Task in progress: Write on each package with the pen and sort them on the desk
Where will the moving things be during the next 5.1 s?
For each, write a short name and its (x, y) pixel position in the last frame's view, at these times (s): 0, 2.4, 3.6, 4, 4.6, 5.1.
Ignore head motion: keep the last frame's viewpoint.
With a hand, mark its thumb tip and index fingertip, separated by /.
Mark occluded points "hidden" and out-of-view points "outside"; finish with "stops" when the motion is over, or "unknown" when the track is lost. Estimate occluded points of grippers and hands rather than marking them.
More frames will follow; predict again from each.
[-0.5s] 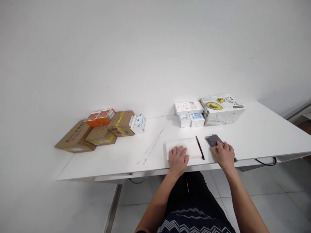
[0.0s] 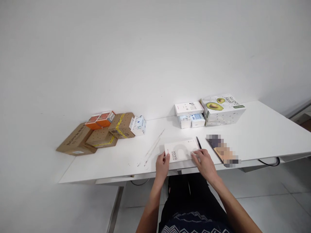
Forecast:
flat white power bank box: (182, 151) (193, 103) stops
white and blue floral box: (138, 125) (138, 125) (169, 147) (183, 157) (180, 146) (180, 147)
left hand: (169, 153)/(169, 152) (149, 157)/(151, 149) (160, 146)/(156, 144) (169, 154)/(168, 150) (176, 153)/(168, 145) (172, 156)/(166, 146)
right hand: (192, 154)/(192, 152) (175, 156)/(174, 155) (188, 148)/(186, 144) (196, 151)/(197, 145) (189, 150)/(191, 140) (195, 150)/(194, 146)

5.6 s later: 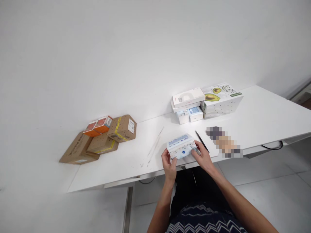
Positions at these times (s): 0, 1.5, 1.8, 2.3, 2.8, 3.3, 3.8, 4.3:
white and blue floral box: (181, 147) (185, 148) (187, 153) (190, 151) (187, 147) (187, 147) (187, 147) (191, 146)
black pen: (202, 142) (210, 138) (205, 142) (211, 138) (196, 142) (195, 142) (204, 139) (204, 137)
left hand: (175, 156)/(168, 149) (186, 157)/(187, 149) (189, 169)/(189, 162) (188, 158)/(189, 152) (189, 154)/(189, 147) (189, 154)/(189, 147) (189, 155)/(190, 148) (186, 155)/(174, 142)
right hand: (193, 149)/(191, 141) (210, 139)/(210, 135) (201, 141)/(204, 140) (205, 133)/(207, 135) (188, 140)/(189, 143) (189, 139)/(190, 143) (198, 133)/(197, 138) (207, 142)/(199, 135)

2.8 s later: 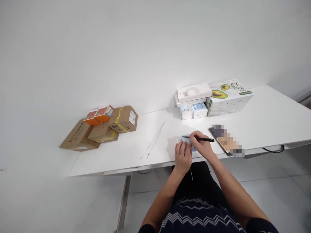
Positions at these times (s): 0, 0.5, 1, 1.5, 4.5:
black pen: (199, 138) (197, 139) (207, 137) (206, 134) (204, 139)
left hand: (189, 151)/(190, 144) (189, 150)/(190, 144) (189, 151)/(191, 144) (186, 151)/(175, 137) (175, 145)/(173, 140)
right hand: (191, 136)/(191, 139) (191, 135)/(191, 140) (202, 130)/(199, 135) (209, 140)/(201, 132) (219, 137)/(224, 131)

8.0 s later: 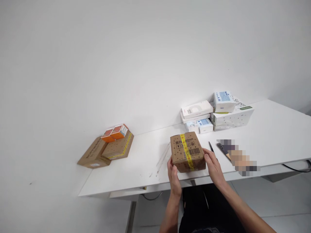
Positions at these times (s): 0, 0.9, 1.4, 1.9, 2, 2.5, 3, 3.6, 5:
black pen: (212, 150) (212, 150) (212, 150) (212, 150) (213, 149) (217, 143) (198, 137) (202, 140) (209, 139)
small dotted cardboard box with yellow tape: (187, 152) (189, 160) (191, 155) (190, 153) stops
left hand: (173, 166)/(172, 155) (170, 169)/(169, 159) (177, 164)/(171, 156) (195, 167)/(197, 160) (201, 166)/(201, 156) (208, 165)/(197, 152) (203, 160)/(197, 149) (201, 158)/(197, 148) (200, 158)/(197, 149)
right hand: (206, 154)/(201, 149) (211, 159)/(204, 156) (209, 150)/(203, 147) (213, 155)/(211, 149) (213, 157)/(209, 149) (213, 146)/(214, 142) (197, 135)/(195, 134) (196, 137)/(196, 141) (203, 136)/(202, 136)

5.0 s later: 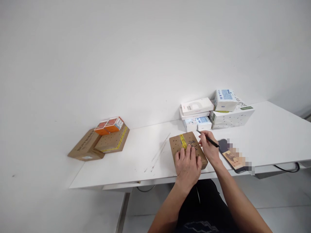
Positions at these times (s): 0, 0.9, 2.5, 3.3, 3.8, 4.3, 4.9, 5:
smartphone with picture case: (233, 155) (229, 152) (188, 156) (189, 156) (235, 147) (228, 152) (231, 156) (231, 156)
black pen: (208, 138) (202, 147) stops
small dotted cardboard box with yellow tape: (188, 151) (188, 151) (194, 140) (194, 140) (189, 152) (189, 152) (174, 145) (171, 140)
right hand: (203, 135)/(201, 134) (221, 153)/(229, 146) (193, 146)/(176, 145) (192, 145)/(177, 145) (233, 144)/(233, 139) (220, 153)/(225, 148) (185, 156)/(185, 145) (183, 151)/(183, 142)

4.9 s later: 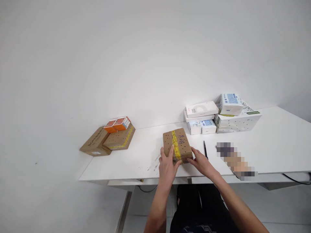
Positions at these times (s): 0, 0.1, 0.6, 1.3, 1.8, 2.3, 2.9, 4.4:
small dotted cardboard box with yellow tape: (177, 145) (174, 141) (178, 124) stops
small orange and white box: (122, 123) (122, 123) (122, 123) (122, 122) (174, 149) (191, 156) (194, 155) (192, 154)
left hand: (179, 158)/(173, 144) (175, 152)/(170, 139) (172, 133)/(169, 121) (126, 126)/(121, 120) (178, 158)/(174, 147) (189, 169)/(185, 157) (193, 166)/(186, 153) (193, 164)/(182, 149)
right hand: (188, 157)/(188, 146) (186, 152)/(186, 143) (189, 160)/(187, 156) (183, 165)/(180, 164) (188, 161)/(186, 160) (207, 155)/(208, 151) (207, 160)/(200, 153) (203, 155)/(201, 146)

